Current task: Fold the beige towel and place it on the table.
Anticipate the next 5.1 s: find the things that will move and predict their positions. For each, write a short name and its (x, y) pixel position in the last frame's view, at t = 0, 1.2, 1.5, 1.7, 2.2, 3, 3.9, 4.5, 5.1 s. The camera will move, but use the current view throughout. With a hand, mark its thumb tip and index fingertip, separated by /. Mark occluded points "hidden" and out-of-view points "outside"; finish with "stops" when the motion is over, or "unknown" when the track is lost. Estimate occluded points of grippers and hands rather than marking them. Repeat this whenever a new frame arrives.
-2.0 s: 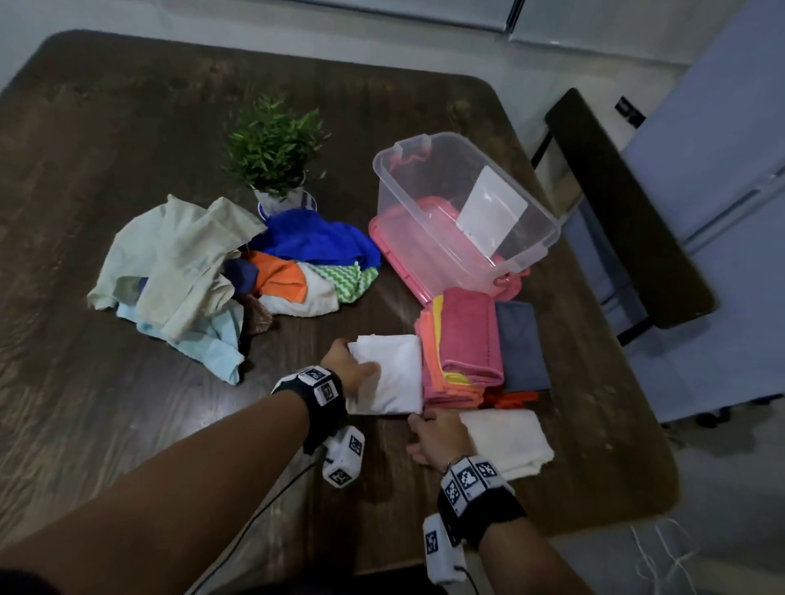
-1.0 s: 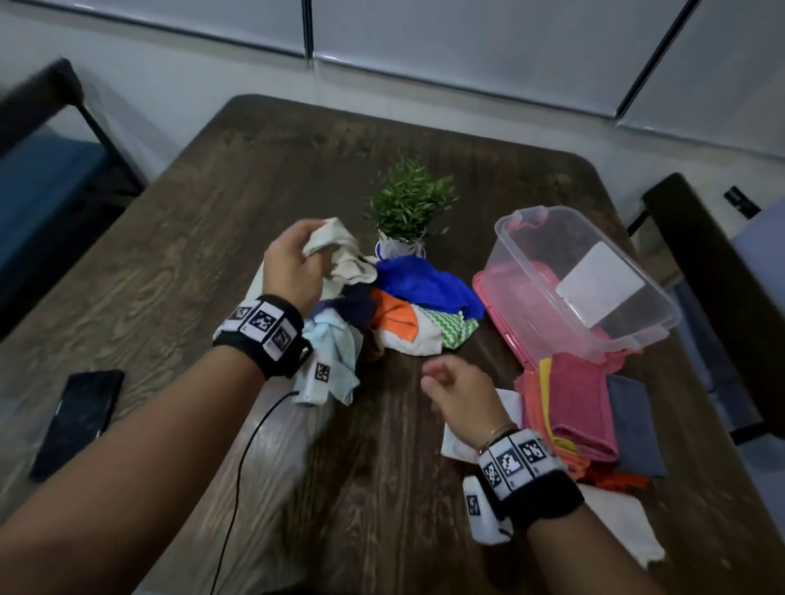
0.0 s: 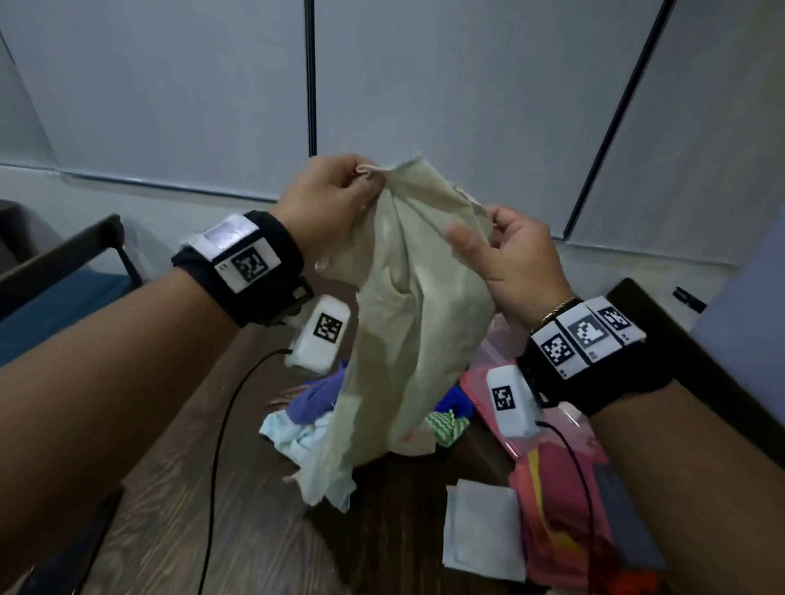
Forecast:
beige towel: (402, 313) (424, 346) (432, 351) (436, 357) (410, 366) (425, 395) (404, 440) (418, 404) (393, 340)
left hand: (384, 178)/(388, 195) (348, 270)/(335, 272) (367, 300)/(355, 300) (324, 311)/(307, 319) (398, 281)/(399, 246) (382, 261)/(379, 274) (443, 295)/(434, 298) (445, 266)/(454, 265) (354, 207)/(366, 213)
right hand: (445, 232)/(454, 227) (535, 210)/(536, 229) (578, 210)/(570, 217) (602, 224)/(591, 231) (451, 262)/(462, 246) (483, 274)/(488, 260) (448, 295)/(426, 295) (444, 282)/(464, 253) (516, 313)/(515, 310)

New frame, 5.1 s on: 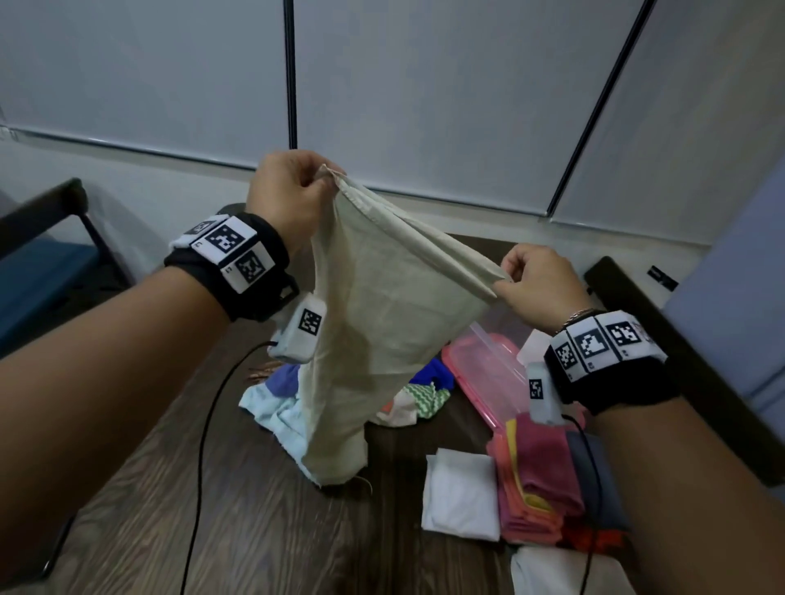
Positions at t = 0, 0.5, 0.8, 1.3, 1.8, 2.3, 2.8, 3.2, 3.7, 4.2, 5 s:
beige towel: (374, 313) (400, 319) (413, 280) (411, 238) (420, 276) (421, 252) (393, 447) (384, 442) (381, 417) (385, 389) (377, 540)
left hand: (333, 170)/(347, 177) (343, 173)/(354, 179) (349, 147)/(353, 156) (350, 122)/(359, 131) (340, 133)/(346, 146) (344, 125)/(346, 134) (327, 436)/(314, 441) (321, 419)/(313, 424) (361, 473)/(357, 455) (353, 394)/(353, 396) (324, 464)/(331, 462)
right hand: (499, 285)/(499, 282) (535, 250)/(540, 260) (546, 191)/(560, 181) (556, 182)/(531, 165) (539, 174)/(551, 156) (553, 171)/(555, 167) (485, 442)/(477, 447) (463, 409)/(459, 409) (412, 473)/(410, 447) (435, 420)/(422, 403) (446, 481)/(437, 476)

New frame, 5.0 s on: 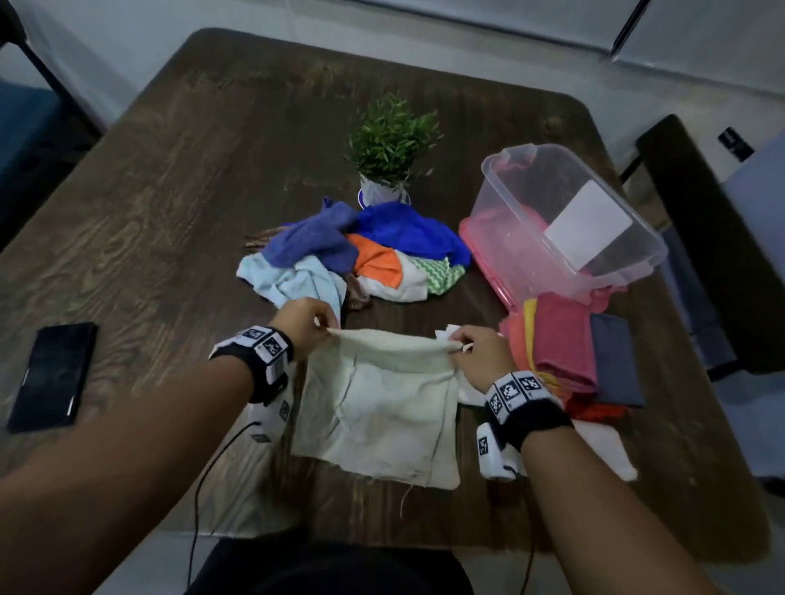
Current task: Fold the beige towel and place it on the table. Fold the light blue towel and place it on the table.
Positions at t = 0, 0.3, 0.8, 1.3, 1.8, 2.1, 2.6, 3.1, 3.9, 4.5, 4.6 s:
beige towel: (380, 405) (386, 430) (388, 447) (402, 354) (386, 412) (380, 412) (345, 389) (344, 391) (458, 354) (476, 350) (462, 359)
light blue towel: (294, 282) (294, 282) (294, 282) (294, 282) (294, 282) (294, 282) (294, 282) (294, 282) (294, 282) (311, 285) (308, 286)
left hand: (326, 335)/(333, 334) (315, 410)/(328, 414) (348, 413)/(350, 406) (341, 344)/(348, 337) (362, 398)/(362, 396) (376, 420)/(391, 412) (379, 372)/(369, 402) (323, 371)/(315, 368) (441, 357)/(429, 335) (345, 344)/(336, 325) (329, 344)/(326, 334)
right hand: (453, 356)/(445, 350) (463, 430)/(453, 426) (444, 443)/(466, 428) (440, 388)/(445, 377) (434, 436)/(464, 431) (419, 439)/(432, 432) (361, 387)/(360, 384) (356, 396)/(370, 417) (482, 361)/(501, 343) (446, 378)/(446, 347) (447, 367)/(449, 337)

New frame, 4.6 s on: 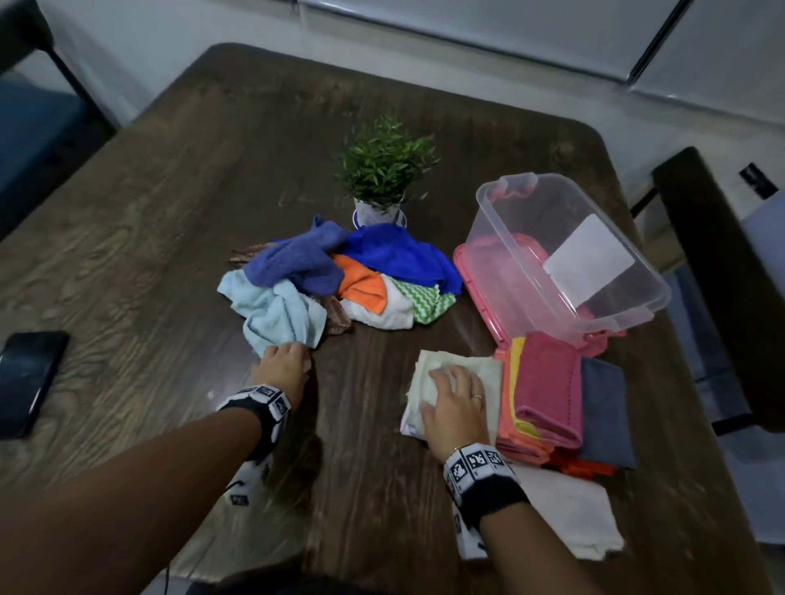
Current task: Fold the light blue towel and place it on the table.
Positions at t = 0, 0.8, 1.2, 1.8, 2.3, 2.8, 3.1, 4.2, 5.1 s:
light blue towel: (276, 313) (298, 363) (339, 355) (359, 336) (383, 324) (352, 320) (356, 296) (302, 325) (312, 389)
left hand: (305, 369)/(304, 358) (322, 302)/(317, 304) (324, 207)/(311, 155) (354, 324)/(365, 352) (310, 255)/(332, 258) (294, 213)/(280, 197) (269, 195)/(272, 185) (193, 239)/(203, 242) (276, 474)/(286, 453)
right hand: (426, 404)/(431, 372) (369, 306)/(367, 311) (348, 309)/(354, 292) (432, 267)/(432, 252) (460, 301)/(482, 274) (479, 276)/(510, 244) (491, 267)/(505, 235) (476, 321)/(474, 312) (377, 467)/(373, 435)

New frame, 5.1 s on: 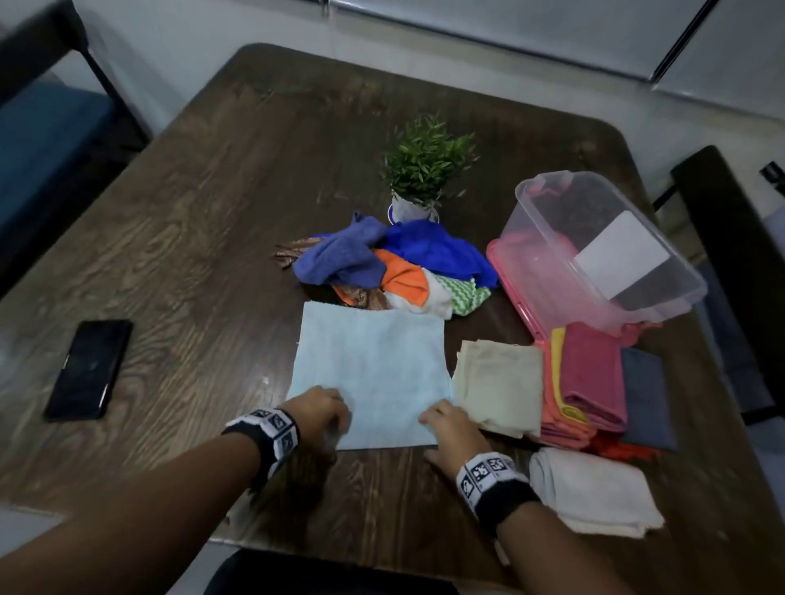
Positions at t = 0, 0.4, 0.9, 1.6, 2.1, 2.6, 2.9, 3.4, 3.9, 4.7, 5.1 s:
light blue towel: (372, 374) (373, 371) (375, 359) (373, 382) (367, 390) (371, 374) (371, 386) (370, 389) (361, 404) (361, 385) (360, 398)
left hand: (331, 455)/(339, 436) (346, 428)/(339, 413) (338, 352)/(349, 345) (343, 400)/(345, 395) (316, 352)/(319, 342) (305, 368)/(318, 362) (288, 408)/(301, 408) (312, 441)/(308, 437) (319, 420)/(319, 418) (319, 348)/(320, 326) (314, 381)/(313, 367)
right hand: (425, 450)/(419, 420) (419, 434)/(416, 422) (431, 361)/(427, 362) (398, 440)/(413, 443) (420, 374)/(418, 363) (438, 391)/(430, 396) (434, 430)/(429, 431) (403, 471)/(412, 453) (416, 452)/(407, 442) (431, 383)/(433, 351) (417, 416)/(438, 372)

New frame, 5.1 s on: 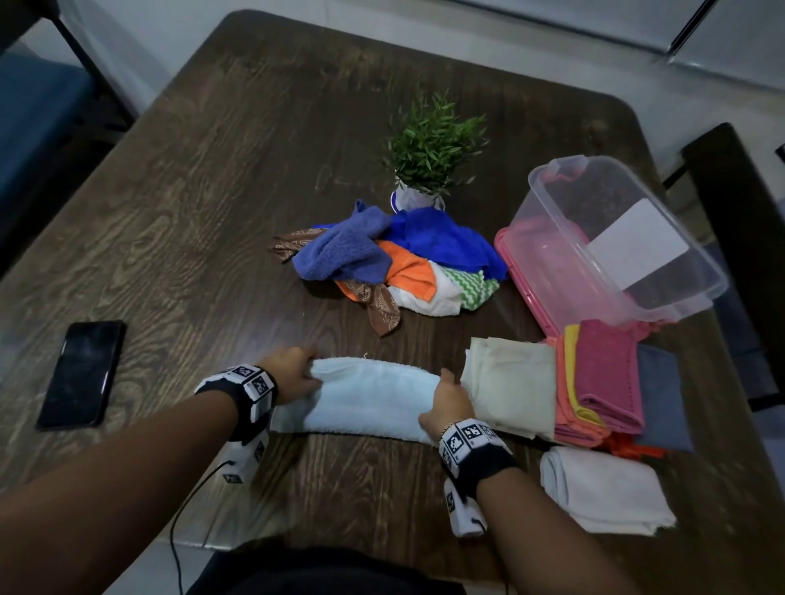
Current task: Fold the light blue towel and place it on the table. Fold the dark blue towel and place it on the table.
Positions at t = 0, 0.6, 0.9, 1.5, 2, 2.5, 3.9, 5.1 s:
light blue towel: (365, 397) (406, 401) (383, 398) (412, 402) (381, 395) (423, 390) (555, 453) (614, 476)
left hand: (318, 381)/(316, 366) (373, 381)/(375, 388) (373, 358)/(362, 378) (385, 394)/(402, 389) (348, 380)/(327, 373) (439, 384)/(435, 359) (552, 429)/(546, 416) (499, 392)/(512, 399)
right hand: (425, 416)/(445, 369) (464, 372)/(469, 366) (416, 368)/(421, 368) (469, 399)/(476, 387) (396, 410)/(399, 394) (433, 418)/(420, 406) (597, 443)/(596, 425) (591, 461)/(636, 459)

